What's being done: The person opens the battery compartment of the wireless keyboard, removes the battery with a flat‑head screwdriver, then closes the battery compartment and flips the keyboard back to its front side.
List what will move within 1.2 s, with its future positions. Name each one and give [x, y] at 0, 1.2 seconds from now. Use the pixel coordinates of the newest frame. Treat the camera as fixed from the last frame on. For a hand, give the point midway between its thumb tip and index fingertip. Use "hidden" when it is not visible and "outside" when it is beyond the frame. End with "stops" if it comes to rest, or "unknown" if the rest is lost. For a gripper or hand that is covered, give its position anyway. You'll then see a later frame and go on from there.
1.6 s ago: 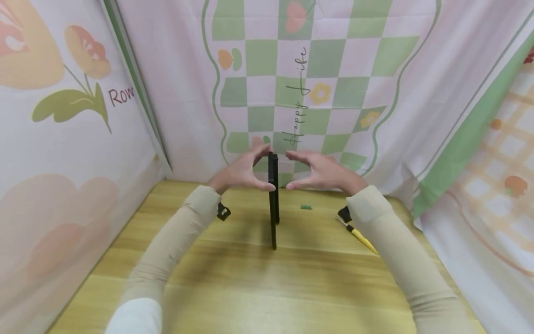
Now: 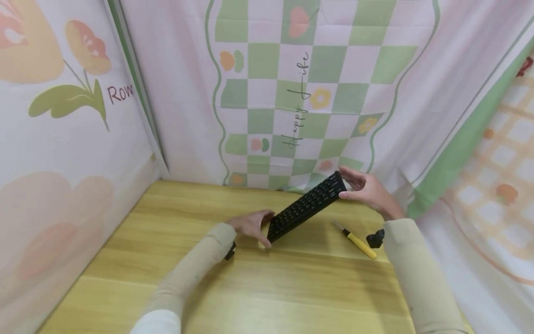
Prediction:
black wireless keyboard: [305, 208] [280, 229]
left hand: [283, 228] [254, 224]
right hand: [351, 180] [331, 231]

